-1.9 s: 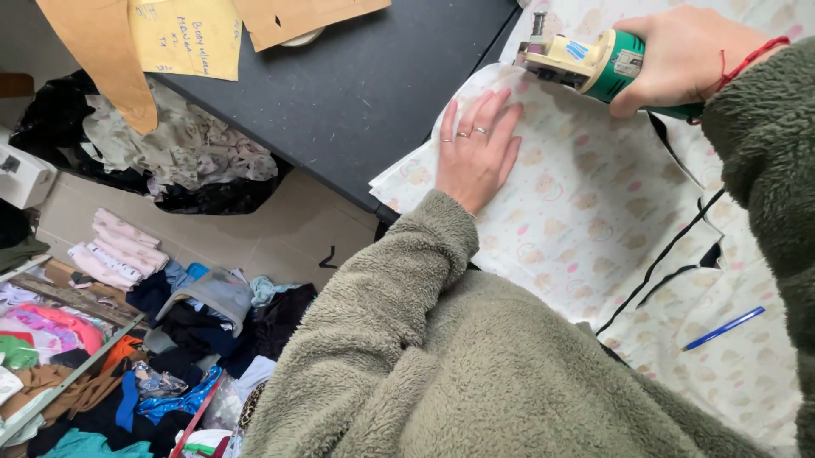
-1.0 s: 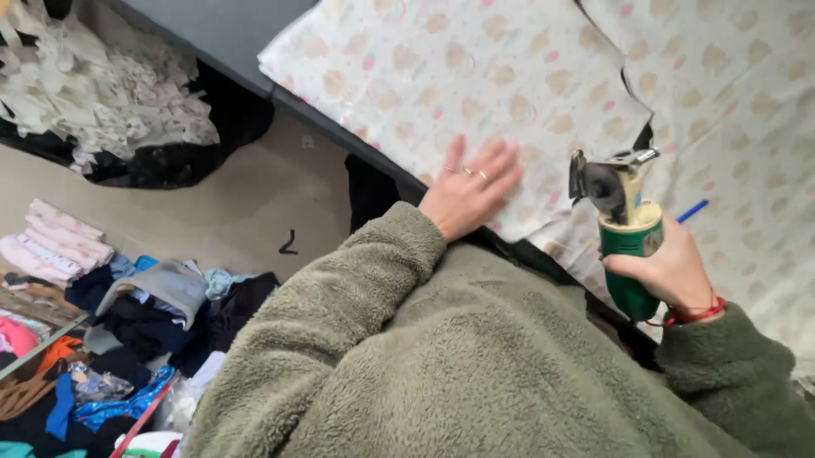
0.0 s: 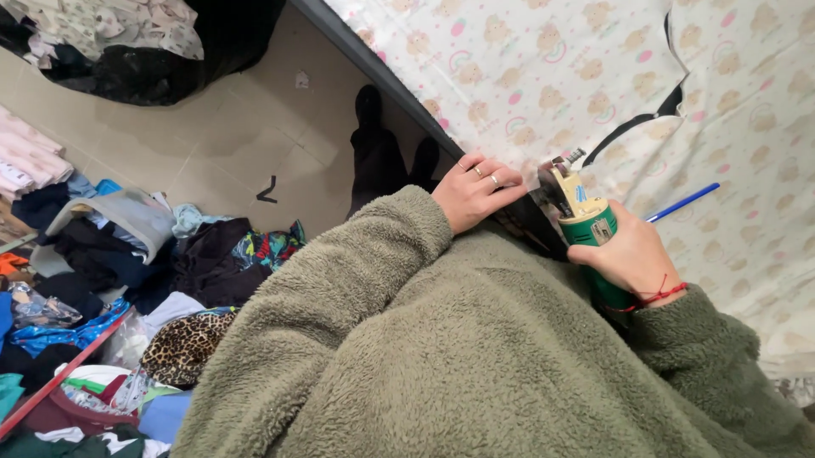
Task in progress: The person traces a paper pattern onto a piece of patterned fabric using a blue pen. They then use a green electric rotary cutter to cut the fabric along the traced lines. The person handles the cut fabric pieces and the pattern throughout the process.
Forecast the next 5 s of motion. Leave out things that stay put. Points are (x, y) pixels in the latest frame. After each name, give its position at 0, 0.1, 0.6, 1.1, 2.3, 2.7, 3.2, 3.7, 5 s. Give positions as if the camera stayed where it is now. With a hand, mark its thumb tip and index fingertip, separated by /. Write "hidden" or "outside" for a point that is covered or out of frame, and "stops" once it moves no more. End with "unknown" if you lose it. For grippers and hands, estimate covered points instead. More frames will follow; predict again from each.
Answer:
green electric rotary cutter: (587, 226) (584, 221) (587, 197) (581, 165) (588, 266) (604, 263) (562, 223) (540, 190) (475, 88)
fabric scrap strip: hidden hidden hidden hidden (517, 180) (531, 180) (486, 176) (480, 177) (426, 119)
left hand: (498, 197)/(523, 186) (500, 197)/(522, 186) (500, 197)/(517, 189) (493, 196)/(512, 185) (497, 118)/(513, 74) (521, 196)/(528, 168) (487, 198)/(488, 186) (484, 197)/(485, 186) (470, 198)/(468, 189)
right hand: (572, 251)/(590, 210) (570, 245)/(590, 203) (576, 223)/(587, 182) (577, 199)/(579, 148) (575, 289)/(593, 246) (582, 288)/(598, 248) (550, 251)/(565, 206) (527, 221)/(540, 171) (470, 129)/(485, 91)

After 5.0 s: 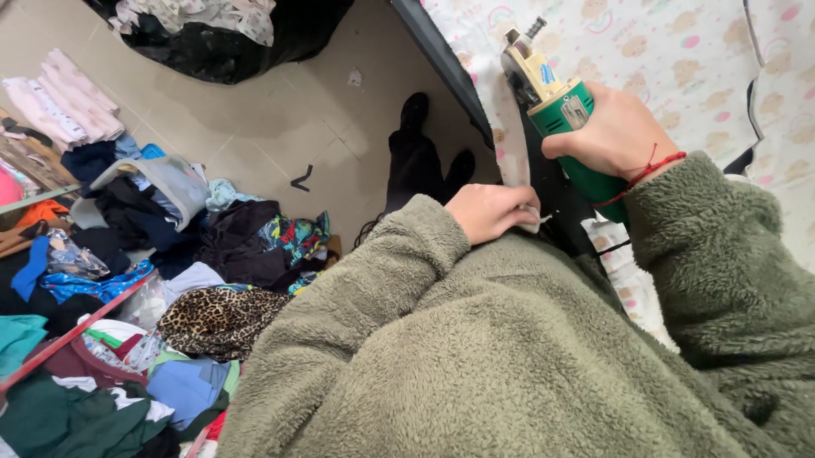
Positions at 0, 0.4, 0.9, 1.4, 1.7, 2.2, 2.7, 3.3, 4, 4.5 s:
green electric rotary cutter: (562, 112) (574, 209) (561, 239) (576, 219) (580, 196) (575, 179) (552, 162) (570, 112) (600, 91) (577, 133)
fabric scrap strip: (507, 134) (495, 135) (524, 187) (524, 183) (518, 187) (523, 146) (517, 109) (506, 99) (535, 57) (406, 46)
left hand: (532, 217)/(531, 207) (446, 107)/(447, 94) (517, 169)/(532, 158) (510, 171)/(524, 173) (510, 174)/(522, 178) (516, 114)/(526, 108) (515, 108)/(533, 95) (500, 109)/(515, 98) (508, 47)/(521, 38) (356, 14)/(368, 7)
right hand: (550, 151)/(568, 116) (543, 229)/(575, 194) (531, 243)/(558, 224) (547, 235)/(577, 205) (553, 212)/(583, 178) (537, 195)/(571, 169) (506, 172)/(537, 165) (525, 106)/(536, 120) (597, 86)/(558, 94) (556, 129)/(542, 128)

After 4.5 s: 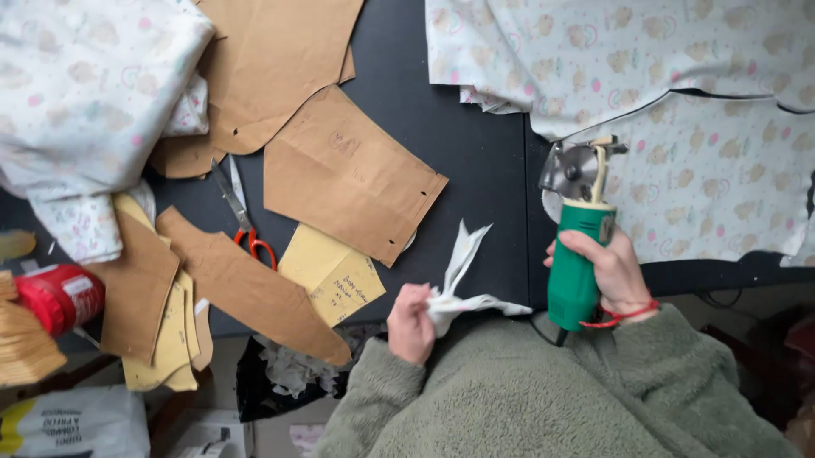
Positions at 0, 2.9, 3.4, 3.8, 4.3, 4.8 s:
green electric rotary cutter: (582, 235) hidden hidden (703, 156) stops
folded stack of cut fabric pieces: hidden outside outside (410, 97) (395, 109) (553, 225)
stack of printed bodysuit cutouts: (89, 89) (90, 33) (331, 7) stops
left hand: (423, 300)/(425, 296) (67, 68)/(26, 48) (379, 164)/(382, 152) (378, 132)/(373, 88) (359, 189)/(357, 166) (627, 156)/(640, 130)
right hand: (571, 232)/(565, 233) (616, 108)/(636, 86) (534, 134)/(542, 108) (450, 146)/(440, 125) (442, 171)/(436, 151) (571, 265)/(604, 263)

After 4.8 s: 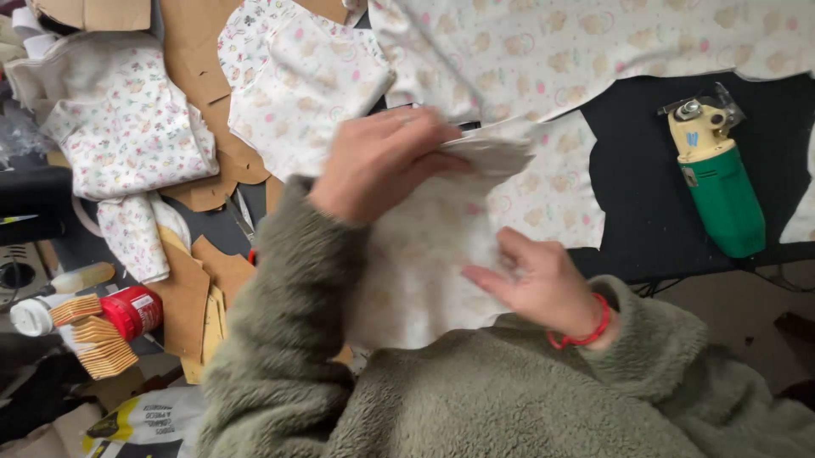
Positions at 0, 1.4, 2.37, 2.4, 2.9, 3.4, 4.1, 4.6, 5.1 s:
green electric rotary cutter: (713, 176) (713, 176) hidden hidden hidden hidden (683, 132) (730, 199) (730, 199)
bear-print bodysuit fabric piece: (541, 191) (565, 237) (365, 172) (337, 165) (292, 100) (154, 142) (89, 166) stops
folded stack of cut fabric pieces: (427, 242) (547, 167) (349, 150) (321, 142) (277, 89) (148, 131) (95, 156) stops
stack of printed bodysuit cutouts: (306, 89) (306, 89) (306, 89) (306, 89) (306, 89) (224, 45) (88, 121) stops
large bear-print fabric sheet: (586, 45) (586, 45) (586, 45) (586, 45) (586, 45) (586, 45) (586, 45) outside outside
large brown paper patterns: (210, 89) (210, 89) (210, 89) (210, 89) (210, 89) (210, 89) (210, 89) (210, 89) (222, 25)
left hand: (453, 162)/(446, 137) (434, 244)/(421, 210) (324, 229)/(305, 192) (299, 227)/(280, 190) (299, 183)/(291, 179) (127, 171)/(151, 150) (368, 134)/(360, 119) (383, 51)/(380, 60) (270, 52)/(258, 6)
right hand: (471, 275)/(507, 267) (675, 240)/(649, 215) (411, 159)/(398, 122) (385, 147)/(371, 106) (388, 78)/(386, 35) (420, 113)/(420, 77) (663, 154)/(707, 125) (657, 165)/(659, 137) (753, 179)/(763, 164)

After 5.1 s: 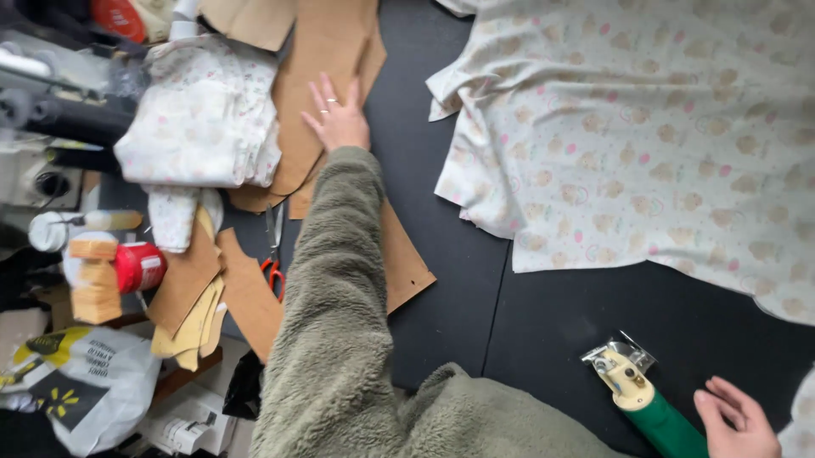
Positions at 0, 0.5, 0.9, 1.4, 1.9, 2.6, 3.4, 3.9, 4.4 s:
large bear-print fabric sheet: (637, 140) (652, 165) (604, 179) (590, 215) (609, 239) (602, 248) (615, 204) (599, 192) (598, 246)
large brown paper patterns: (325, 76) (303, 153) stops
left hand: (345, 112)/(353, 80) (464, 169)/(433, 151) (412, 211)/(412, 201) (406, 281)/(402, 269) (408, 272)/(413, 262) (445, 212)/(468, 208) (404, 169)/(434, 158) (364, 139)/(397, 128) (446, 258)/(446, 241)
right hand: (699, 395)/(714, 387) (760, 275)/(740, 262) (802, 301)/(777, 285) (795, 356)/(784, 337) (778, 376)/(767, 381) (647, 296)/(583, 312) (808, 277)/(790, 258) unknown

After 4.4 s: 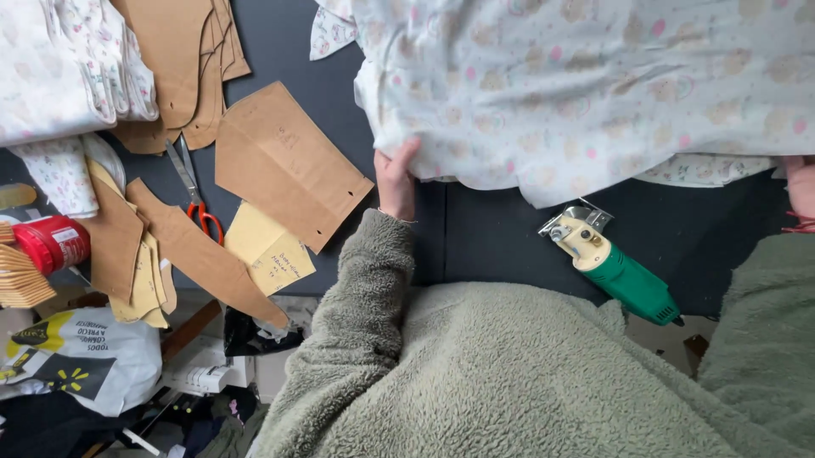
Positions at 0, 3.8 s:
large bear-print fabric sheet: (586, 83) (568, 19)
left hand: (403, 140)/(401, 119) (236, 0)/outside

